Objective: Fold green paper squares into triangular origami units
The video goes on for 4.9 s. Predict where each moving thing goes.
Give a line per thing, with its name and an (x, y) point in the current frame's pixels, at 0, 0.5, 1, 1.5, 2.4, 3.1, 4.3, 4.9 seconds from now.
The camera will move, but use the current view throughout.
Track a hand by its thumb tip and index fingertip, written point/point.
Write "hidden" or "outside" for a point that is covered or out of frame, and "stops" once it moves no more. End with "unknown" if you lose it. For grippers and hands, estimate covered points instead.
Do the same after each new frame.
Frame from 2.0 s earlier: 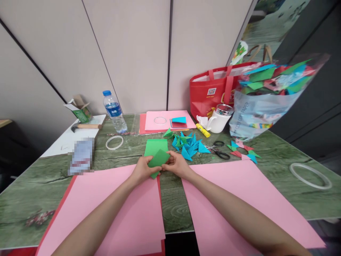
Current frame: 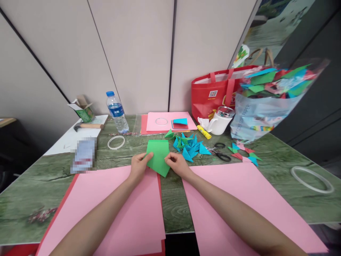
left hand: (154, 154)/(151, 162) (150, 151)/(149, 155) (161, 161)/(156, 146) (157, 157)/(157, 150) (152, 160)/(154, 155) (157, 158)/(158, 152) (158, 159)/(159, 151) (159, 159)/(157, 148)
right hand: (166, 160)/(167, 163) (160, 166)/(162, 153) (158, 170)/(159, 151) (168, 153)/(165, 150) (164, 167)/(161, 155) (165, 161)/(165, 149) (166, 157)/(164, 153) (164, 161)/(164, 152)

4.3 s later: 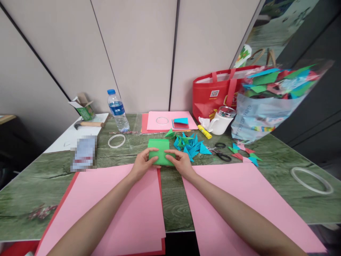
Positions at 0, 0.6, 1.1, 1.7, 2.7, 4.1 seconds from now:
left hand: (159, 158)/(159, 150) (160, 158)/(158, 147) (159, 158)/(157, 146) (160, 158)/(161, 152) (160, 159)/(163, 154) (164, 160)/(162, 162)

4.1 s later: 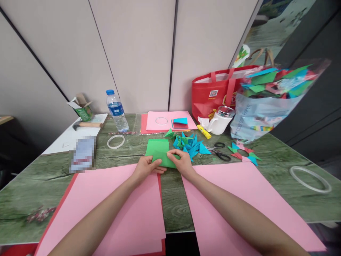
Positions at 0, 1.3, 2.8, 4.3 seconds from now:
left hand: (164, 160)/(162, 163) (167, 167)/(162, 161) (158, 159)/(159, 155) (157, 157)/(157, 153)
right hand: (169, 154)/(167, 155) (167, 157)/(166, 159) (163, 165)/(165, 155) (163, 163)/(165, 151)

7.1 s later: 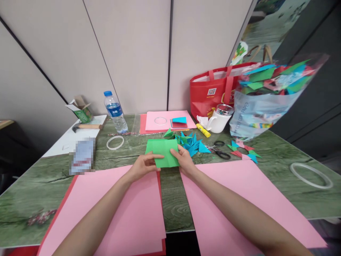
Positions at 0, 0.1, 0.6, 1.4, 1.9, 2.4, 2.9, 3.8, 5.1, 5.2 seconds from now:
left hand: (162, 171)/(165, 156) (161, 169)/(165, 161) (163, 163)/(160, 148) (162, 161)/(160, 156) (160, 159)/(160, 158) (160, 158)/(160, 160) (159, 159)/(158, 161) (159, 160)/(159, 160) (159, 162)/(157, 161) (158, 161)/(156, 161)
right hand: (172, 150)/(170, 146) (171, 150)/(170, 146) (169, 153)/(167, 149) (161, 165)/(163, 154) (161, 165)/(163, 155) (161, 165)/(164, 155) (161, 165)/(163, 156) (162, 164)/(161, 156) (161, 164)/(162, 161) (161, 165)/(162, 161)

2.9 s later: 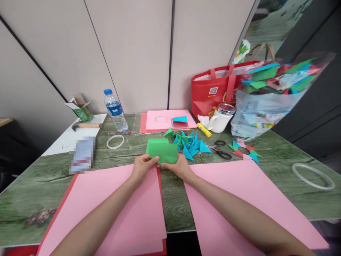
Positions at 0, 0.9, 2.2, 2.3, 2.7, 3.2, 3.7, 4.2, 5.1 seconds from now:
green paper square: (163, 153) (162, 154) (163, 152) (163, 152) (163, 151) (162, 151) (161, 150) (158, 147) (164, 148)
left hand: (160, 158)/(158, 161) (160, 159)/(159, 160) (159, 162)/(157, 161) (159, 161)/(156, 160) (153, 156)/(157, 151) (155, 153)/(147, 139) (159, 159)/(163, 155) (155, 155)/(155, 148) (161, 161)/(163, 153)
right hand: (162, 164)/(163, 155) (162, 164)/(162, 155) (162, 164)/(162, 161) (162, 164)/(163, 160) (162, 165)/(163, 159) (163, 163)/(163, 156) (164, 161)/(164, 153) (165, 160)/(163, 156) (164, 159)/(171, 154)

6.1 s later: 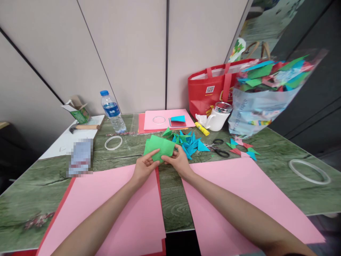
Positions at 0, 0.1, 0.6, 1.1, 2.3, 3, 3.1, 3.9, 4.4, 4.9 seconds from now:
left hand: (161, 162)/(159, 150) (161, 161)/(159, 150) (161, 161)/(159, 151) (160, 160)/(159, 151) (159, 161)/(159, 155) (161, 162)/(161, 157) (161, 161)/(160, 156) (158, 160)/(157, 153) (156, 159)/(156, 150) (149, 152)/(143, 141)
right hand: (163, 158)/(169, 146) (163, 157)/(166, 150) (164, 157)/(165, 150) (164, 157)/(164, 150) (165, 157)/(166, 154) (161, 163)/(165, 151) (162, 161)/(166, 151) (166, 153)/(167, 148) (166, 153)/(167, 149) (168, 155)/(165, 152)

